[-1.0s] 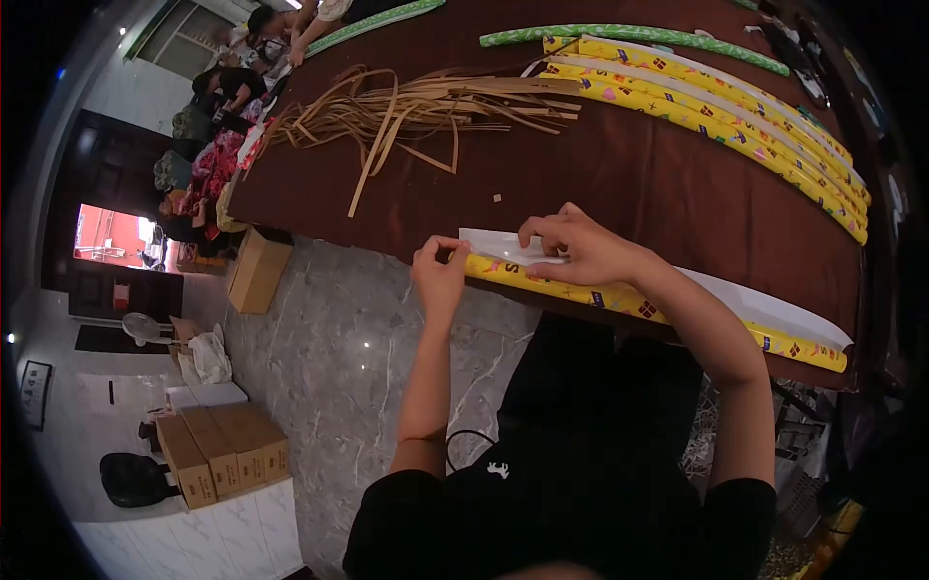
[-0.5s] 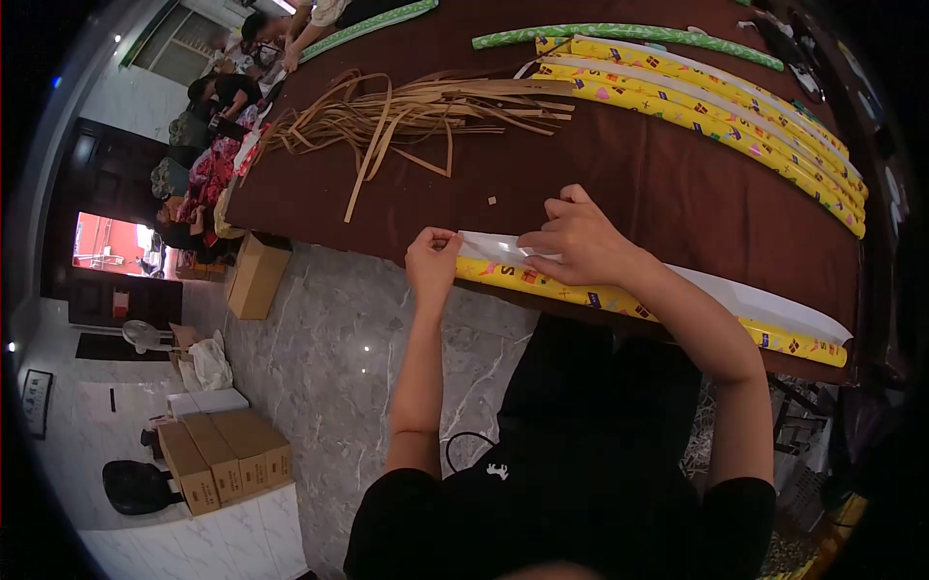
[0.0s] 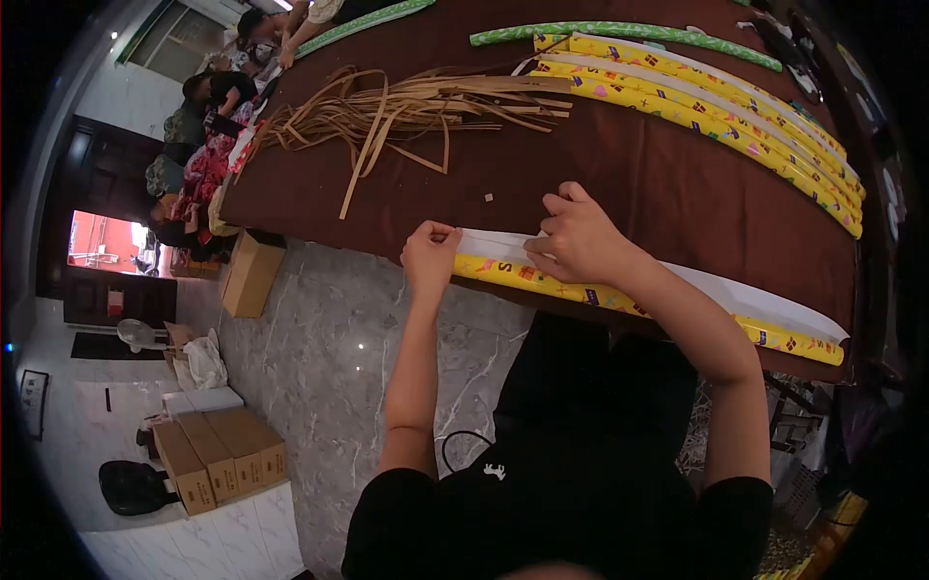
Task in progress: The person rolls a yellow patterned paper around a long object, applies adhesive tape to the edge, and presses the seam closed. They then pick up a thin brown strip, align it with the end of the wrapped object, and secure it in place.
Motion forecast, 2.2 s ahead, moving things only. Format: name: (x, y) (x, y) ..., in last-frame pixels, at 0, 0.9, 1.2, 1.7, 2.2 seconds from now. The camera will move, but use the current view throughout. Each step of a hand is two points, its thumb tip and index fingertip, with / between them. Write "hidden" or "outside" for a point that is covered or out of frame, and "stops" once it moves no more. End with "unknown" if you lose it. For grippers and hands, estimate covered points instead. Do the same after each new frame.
left hand: (455, 231)/(447, 234) (457, 228)/(449, 232) (446, 228)/(428, 228) (527, 266)/(520, 247) (529, 268)/(525, 248)
right hand: (536, 256)/(536, 249) (540, 250)/(553, 248) (538, 252)/(553, 251) (536, 259)/(549, 249) (701, 268)/(718, 251)

